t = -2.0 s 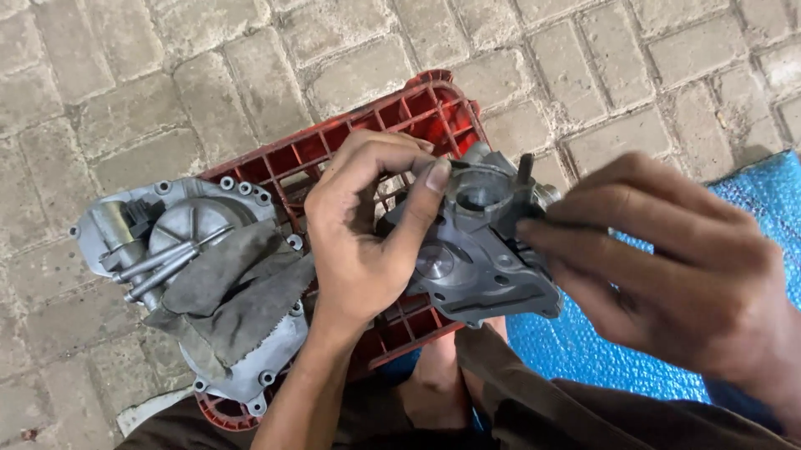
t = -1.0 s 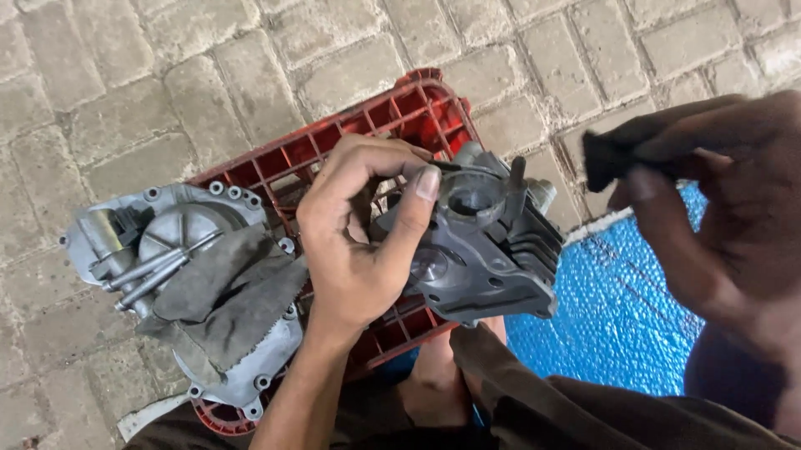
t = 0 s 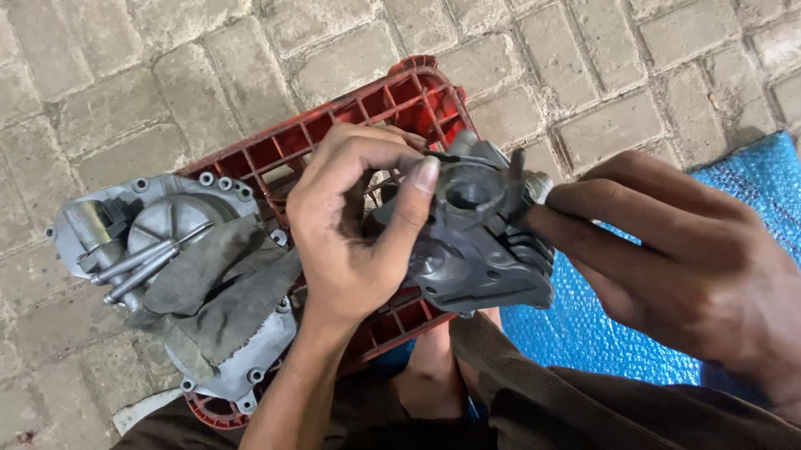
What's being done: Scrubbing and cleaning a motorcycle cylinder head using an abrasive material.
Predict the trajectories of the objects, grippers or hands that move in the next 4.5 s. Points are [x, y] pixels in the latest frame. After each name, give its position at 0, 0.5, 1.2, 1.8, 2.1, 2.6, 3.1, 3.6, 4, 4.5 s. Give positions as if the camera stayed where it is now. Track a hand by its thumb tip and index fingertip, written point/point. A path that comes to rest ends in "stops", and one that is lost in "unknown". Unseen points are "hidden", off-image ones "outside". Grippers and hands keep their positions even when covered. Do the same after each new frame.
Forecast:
gray metal motorcycle cylinder head: [467, 233] [476, 230] stops
small dark piece of sandpaper: [526, 215] [533, 214] [591, 192] [558, 210] [582, 208] [560, 215] [567, 220] [569, 218] [557, 206] [565, 199]
left hand: [433, 175]/[421, 164] [442, 173]/[433, 162] [443, 183]/[433, 170] stops
right hand: [572, 238]/[534, 221] [582, 237]/[549, 213] [594, 232]/[611, 176] [554, 233]/[570, 208] [582, 225]/[616, 194] [558, 244]/[574, 209] [569, 232]/[576, 218] [564, 231]/[578, 217] [563, 227]/[570, 203] [563, 227]/[577, 214]

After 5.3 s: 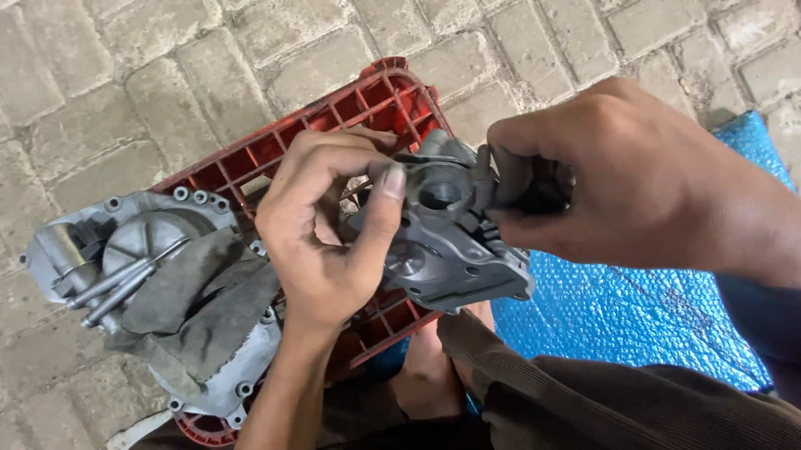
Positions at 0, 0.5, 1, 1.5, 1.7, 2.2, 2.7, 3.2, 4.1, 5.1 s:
gray metal motorcycle cylinder head: [446, 229] [447, 225] [448, 233] [441, 238] [445, 239] [449, 243] [461, 253] [454, 248] [455, 251] [448, 249]
small dark piece of sandpaper: [531, 199] [537, 198] [539, 197] [530, 196] [535, 193] [587, 173] [547, 207] [543, 193] [495, 172] [526, 192]
left hand: [406, 184]/[397, 172] [405, 183]/[396, 175] [401, 184]/[390, 176] [404, 191]/[392, 182] [402, 191]/[393, 184] [404, 199]/[392, 186] [417, 215]/[406, 205] [419, 215]/[413, 206] [408, 205]/[401, 197] [401, 202]/[393, 195]
right hand: [517, 214]/[529, 200] [529, 222]/[534, 208] [534, 235]/[526, 214] [521, 230]/[532, 222] [525, 223]/[512, 208] [591, 175]/[591, 158] [531, 227]/[544, 219] [525, 212]/[547, 212] [488, 192]/[513, 189] [504, 200]/[531, 209]

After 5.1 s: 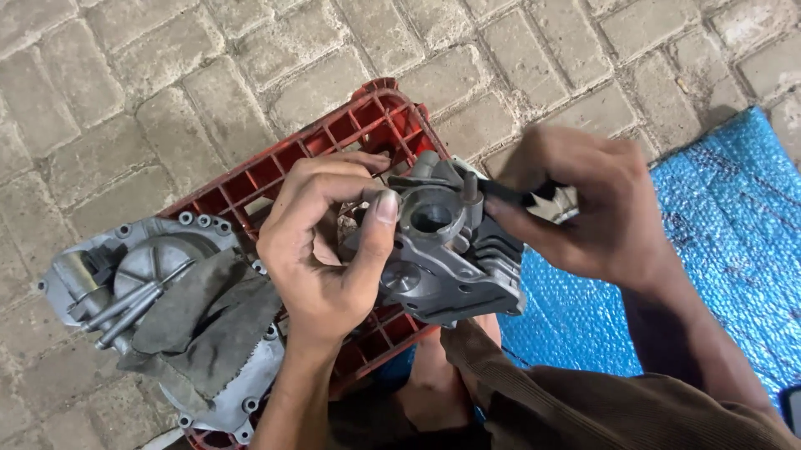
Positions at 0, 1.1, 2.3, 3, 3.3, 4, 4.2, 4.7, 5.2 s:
small dark piece of sandpaper: [513, 194] [514, 210] [504, 214] [503, 216] [495, 209] [498, 203] [500, 216] [557, 164] [571, 215]
left hand: [392, 205]/[384, 198] [408, 206]/[400, 198] [412, 212]/[404, 202] [402, 208]/[396, 198] [401, 208]/[394, 198] [403, 219]/[400, 204] [405, 222]/[401, 210] [403, 210]/[395, 199] [403, 212]/[394, 204]
right hand: [493, 203]/[518, 210] [494, 225]/[512, 196] [507, 225]/[518, 209] [488, 239]/[498, 201] [479, 228]/[499, 207] [494, 220]/[498, 204] [495, 245]/[504, 207] [570, 156]/[576, 138] [575, 225]/[585, 210]

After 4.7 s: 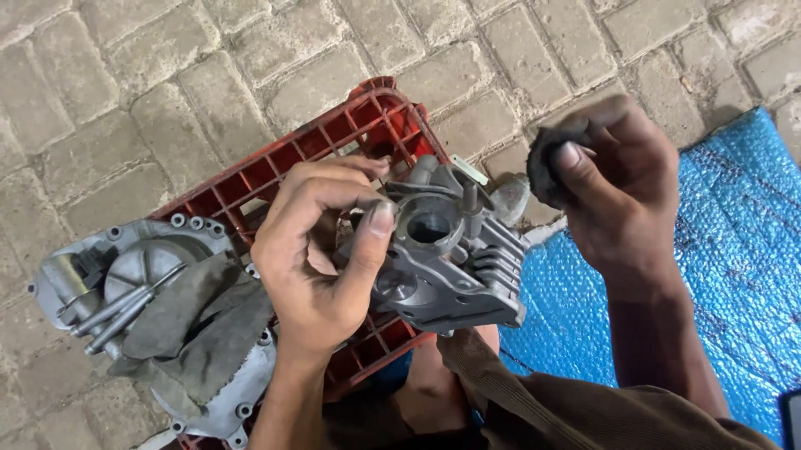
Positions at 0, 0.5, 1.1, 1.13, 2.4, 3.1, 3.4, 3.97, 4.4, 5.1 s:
small dark piece of sandpaper: [548, 165] [564, 217] [529, 243] [527, 244] [509, 324] [503, 313] [559, 249] [542, 234] [520, 245] [518, 212]
left hand: [388, 218]/[380, 206] [388, 219]/[378, 212] [369, 202]/[362, 195] [369, 202]/[361, 197] [353, 189]/[351, 187] [355, 188]/[351, 187] [356, 194]/[352, 189] [359, 203]/[353, 195] [359, 202]/[354, 198] [365, 203]/[357, 201]
right hand: [561, 156]/[567, 138] [568, 227]/[578, 212] [523, 254]/[536, 245] [521, 250]/[534, 241] [518, 353]/[509, 325] [516, 327]/[506, 309] [563, 262]/[555, 244] [556, 230]/[524, 201] [520, 249]/[528, 226] [511, 228]/[516, 223]

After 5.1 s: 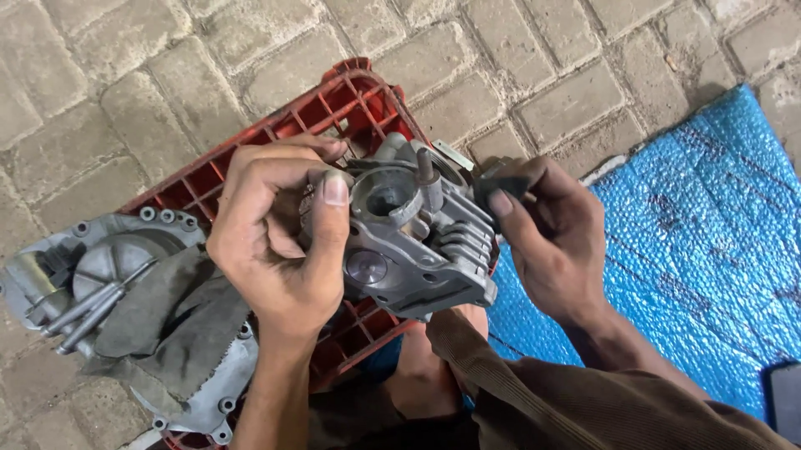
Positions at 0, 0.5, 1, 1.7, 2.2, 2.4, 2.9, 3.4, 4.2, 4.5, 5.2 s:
gray metal motorcycle cylinder head: [407, 233] [402, 236] [401, 240] [404, 229] [462, 244] [463, 265] [409, 288] [341, 316] [310, 361] [291, 365] [257, 396]
small dark piece of sandpaper: [499, 193] [512, 224] [507, 198] [493, 184] [500, 196] [504, 197] [498, 207] [499, 203] [485, 211] [477, 216] [307, 434]
left hand: [339, 181]/[331, 179] [333, 172]/[328, 168] [329, 182]/[325, 175] [354, 199]/[347, 176] [463, 190]/[437, 192] [472, 233]/[457, 227] [311, 283]/[299, 269] [142, 392]/[175, 361] [173, 389]/[204, 368] [167, 388]/[195, 374] [157, 412]/[186, 394]
right hand: [492, 209]/[498, 204] [506, 229]/[496, 211] [494, 201]/[492, 202] [488, 190]/[478, 187] [490, 207]/[481, 203] [496, 206]/[485, 205] [503, 202]/[492, 206] [505, 198]/[497, 195] [499, 206]/[487, 207] [488, 217]/[472, 207] [320, 431]/outside

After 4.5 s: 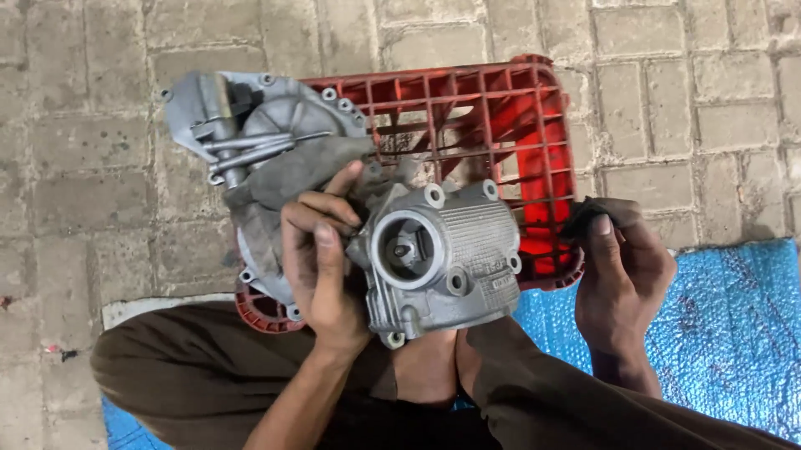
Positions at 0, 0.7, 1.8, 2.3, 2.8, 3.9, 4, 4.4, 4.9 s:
gray metal motorcycle cylinder head: [432, 260] [390, 274] [400, 278] [406, 278] [406, 279] [394, 281] [392, 283] [398, 270] [398, 270]
small dark piece of sandpaper: [586, 221] [408, 330] [407, 343] [406, 350] [444, 355] [514, 268] [450, 279] [396, 286] [410, 283]
left hand: [327, 231]/[338, 235] [287, 254]/[307, 254] [303, 246]/[318, 249] [310, 249]/[322, 255] [308, 249]/[322, 253] [295, 251]/[312, 253] [296, 252]/[314, 254] [307, 247]/[318, 250] [307, 244]/[319, 249]
right hand: [597, 225]/[583, 212] [415, 334]/[407, 344] [410, 358]/[396, 360] [387, 367]/[398, 368] [507, 388]/[460, 367] [542, 274]/[509, 267] [503, 301]/[464, 284] [427, 325]/[406, 310] [426, 316]/[412, 318]

